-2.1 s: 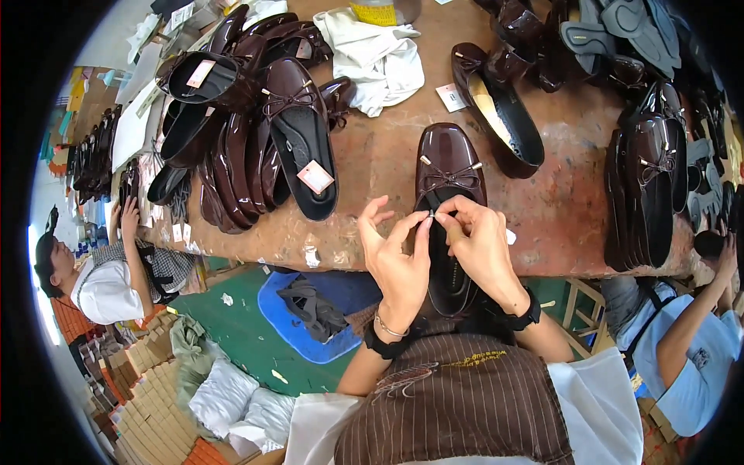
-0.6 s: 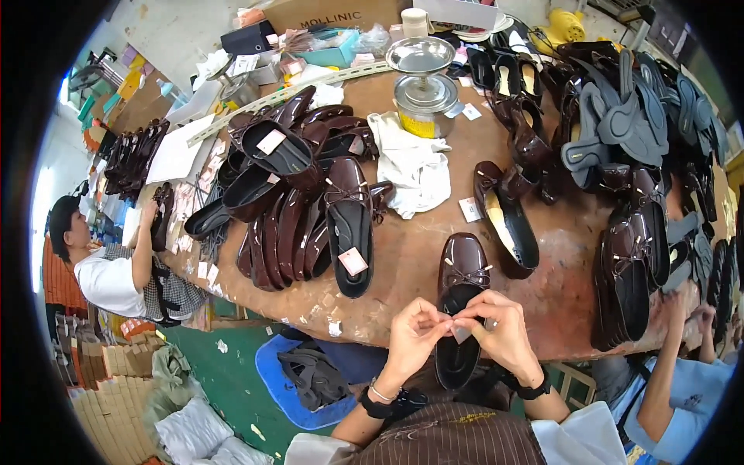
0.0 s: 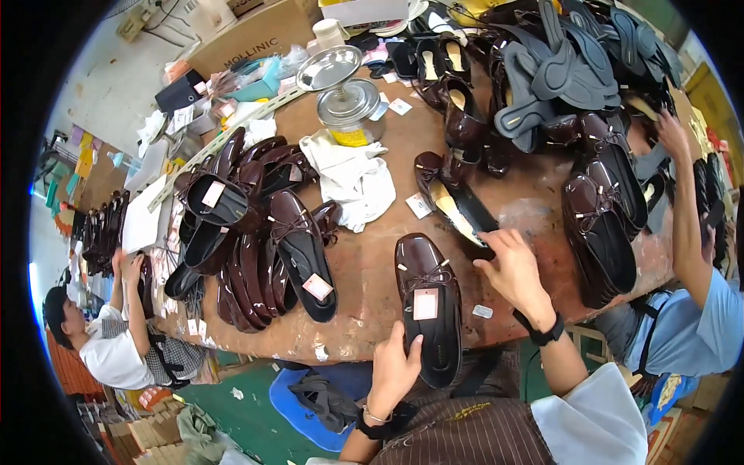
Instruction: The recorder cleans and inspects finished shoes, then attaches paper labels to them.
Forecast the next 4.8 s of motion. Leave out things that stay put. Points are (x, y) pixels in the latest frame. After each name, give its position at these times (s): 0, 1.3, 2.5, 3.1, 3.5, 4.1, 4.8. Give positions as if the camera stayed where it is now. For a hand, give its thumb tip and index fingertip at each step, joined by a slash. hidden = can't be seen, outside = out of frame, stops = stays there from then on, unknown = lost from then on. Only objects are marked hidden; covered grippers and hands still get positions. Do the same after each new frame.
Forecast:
burgundy loafer with black insole: (429, 307) (388, 305) (377, 311) (375, 308) stops
burgundy loafer without insole: (456, 206) (548, 235) stops
white and pink paper tag: (418, 206) (426, 206) hidden (483, 241) stops
left hand: (422, 337)/(403, 335) (382, 336)/(370, 318) (366, 313)/(360, 311) (363, 324)/(353, 305) (367, 323)/(357, 305) (358, 319)/(358, 316) (359, 324)/(355, 307)
right hand: (484, 259)/(486, 240) (410, 171)/(424, 147) (403, 213)/(395, 210) (385, 314)/(385, 305) (377, 312)/(380, 308) (382, 322)/(381, 319) (370, 319)/(372, 312)

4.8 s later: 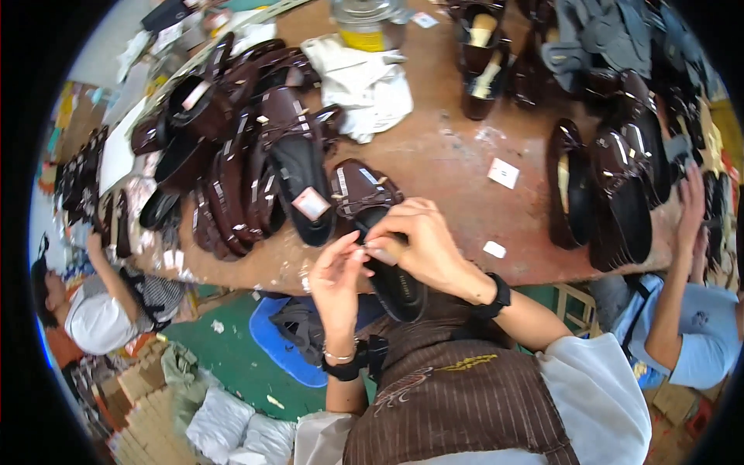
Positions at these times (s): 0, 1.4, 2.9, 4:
burgundy loafer with black insole: (378, 232) (378, 232) (397, 239) (399, 235)
left hand: (360, 252)/(356, 231) (368, 253)/(352, 233) (387, 266)/(384, 240) (383, 258)/(381, 239)
right hand: (375, 246)/(378, 239) (373, 256)/(379, 246) (417, 261)/(403, 251) (400, 248)/(407, 247)

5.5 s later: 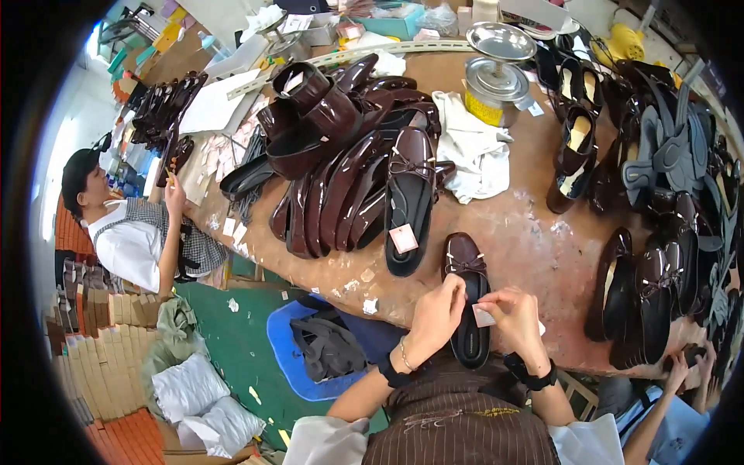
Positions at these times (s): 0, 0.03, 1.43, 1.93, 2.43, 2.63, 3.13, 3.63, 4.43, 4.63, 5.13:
burgundy loafer with black insole: (467, 296) (467, 296) (467, 296) (439, 266) hidden hidden hidden hidden hidden hidden hidden
burgundy loafer without insole: (609, 284) (609, 284) (609, 284) (609, 284) (609, 284) (609, 284) (609, 284) (609, 284) (710, 192) (691, 131) hidden
stack of five burgundy loafers: (645, 306) (645, 306) (645, 306) (645, 306) (640, 308) (636, 309) (654, 316) (428, 211) (498, 262) stops
white and pink paper tag: (484, 315) (484, 314) hidden (418, 223) hidden hidden hidden hidden hidden hidden hidden
left hand: (461, 290)/(461, 290) (462, 291)/(461, 291) (441, 292)/(435, 274) (388, 275)/(381, 230) (221, 110)/(228, 97) (201, 97)/(194, 99) (565, 374)/(568, 301) (485, 319)/(451, 272) (490, 317)/(442, 254) (485, 318)/(434, 260) (487, 318)/(441, 258)
right hand: (487, 304)/(486, 299) (486, 303)/(485, 297) (455, 297)/(457, 292) (628, 339)/(638, 337) (628, 352)/(633, 361) (616, 348)/(644, 353) (618, 385)/(651, 392) (545, 341)/(576, 320) (689, 255)/(700, 251) (684, 169)/(694, 159) (602, 149)/(604, 125)

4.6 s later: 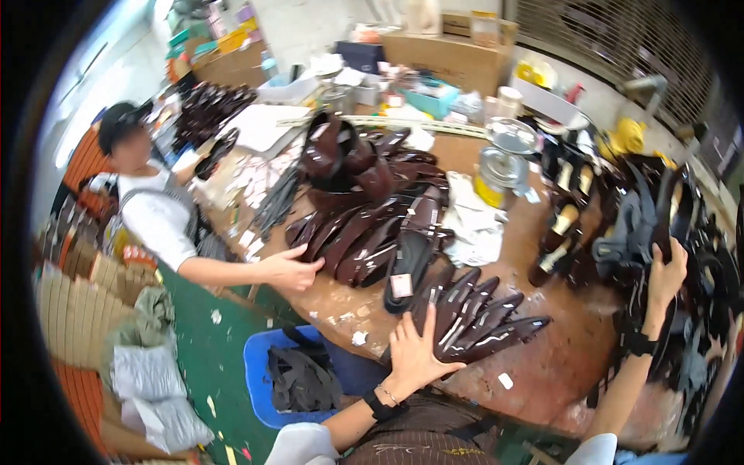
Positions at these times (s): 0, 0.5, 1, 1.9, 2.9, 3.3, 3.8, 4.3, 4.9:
white cleaning cloth: (473, 221) (473, 221) (476, 224) (480, 290) (474, 322) (507, 289) (514, 133) hidden hidden
left hand: (462, 364)/(428, 305) (463, 364)/(434, 304) (466, 364)/(439, 305) (451, 272)/(460, 255) (469, 323)/(462, 291) (464, 310)/(457, 262) (438, 442)/(524, 360) (430, 337)/(412, 291) (447, 363)/(415, 310)
right hand: (657, 247)/(668, 238) (583, 232)/(587, 212) (475, 239)/(474, 200) (502, 283)/(507, 245) (468, 321)/(489, 300) (519, 284)/(525, 258) (518, 139)/(516, 127) (516, 150)/(515, 146) (513, 146)/(514, 144)

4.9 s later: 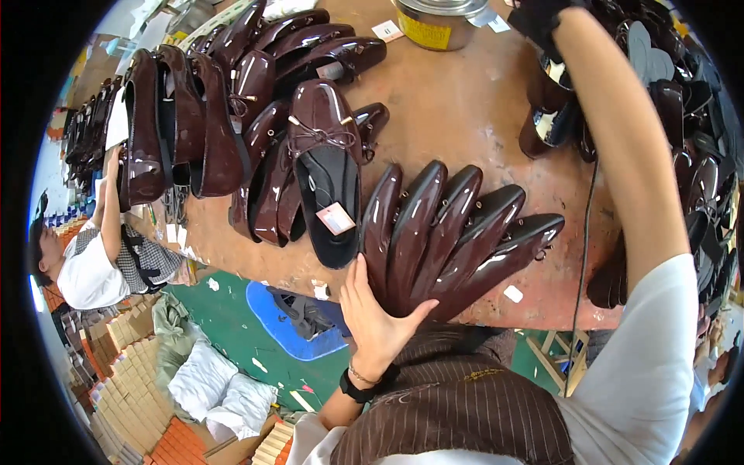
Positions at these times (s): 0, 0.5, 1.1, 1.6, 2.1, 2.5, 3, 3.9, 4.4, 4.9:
stack of five burgundy loafers: (451, 244) (465, 248) (462, 242) (455, 248) (447, 248) (464, 249) (460, 251) (463, 259) (472, 249) (420, 240)
white cleaning cloth: hidden outside (425, 260) (373, 331) (466, 310) (436, 358) (436, 346) (388, 377) (556, 244) (565, 250)
left hand: (430, 300)/(361, 255) (442, 302)/(374, 252) (339, 268)/(374, 234) (315, 259)/(378, 233) (367, 263)/(362, 225) (419, 280)/(368, 225) (344, 277)/(357, 224) (308, 241)/(365, 215) (463, 303)/(438, 246) (393, 326)/(393, 283)
right hand: outside outside (441, 288)/(430, 269) (393, 321)/(388, 316) (505, 299)/(501, 294) (464, 323)/(457, 320) (463, 318)/(456, 311) (396, 357)/(391, 353) (561, 255)/(567, 233) (567, 283)/(571, 263)

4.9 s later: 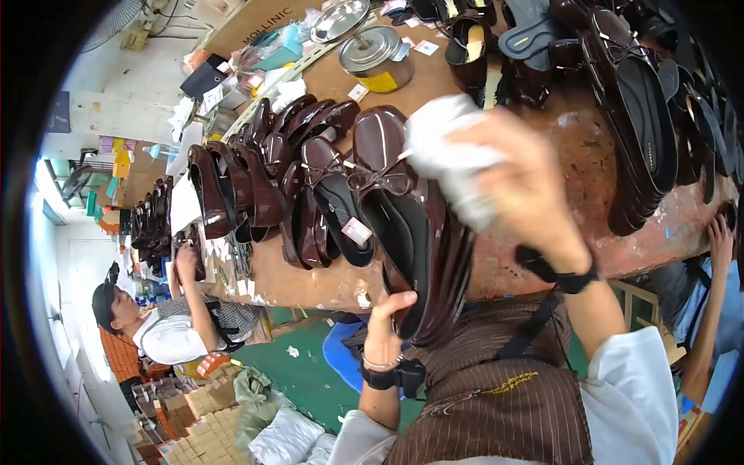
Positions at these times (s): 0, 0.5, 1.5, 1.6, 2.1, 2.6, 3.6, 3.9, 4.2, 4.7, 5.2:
stack of five burgundy loafers: (413, 227) (384, 258) (351, 136) (366, 137) (368, 144) stops
stack of four burgundy loafers: (630, 122) (630, 122) (630, 122) (630, 122) (623, 108) (654, 85) (466, 254) (460, 264) (460, 254) (471, 248) (443, 240)
white cleaning cloth: (451, 151) (354, 163) (541, 217) (587, 225) (652, 199) (616, 256) (417, 324) (416, 251) (433, 330) (498, 282) (539, 222)
left hand: (410, 306)/(407, 272) (372, 326)/(383, 311) (352, 170)/(361, 161) (355, 160)/(369, 155) (608, 139)/(608, 141) (618, 183)/(561, 116) (375, 292)/(393, 246) (337, 267)/(391, 238) (393, 277)/(389, 239) (457, 329)/(414, 243) (452, 294)/(428, 249)
right hand: (487, 181)/(459, 156) (374, 212)/(360, 185) (541, 255)/(537, 230) (585, 250)/(587, 224) (652, 170)/(665, 155) (615, 213)/(622, 198) (427, 339)/(407, 331) (433, 263)/(415, 244) (456, 323)/(435, 314) (524, 271)/(520, 257) (527, 220)/(533, 186)

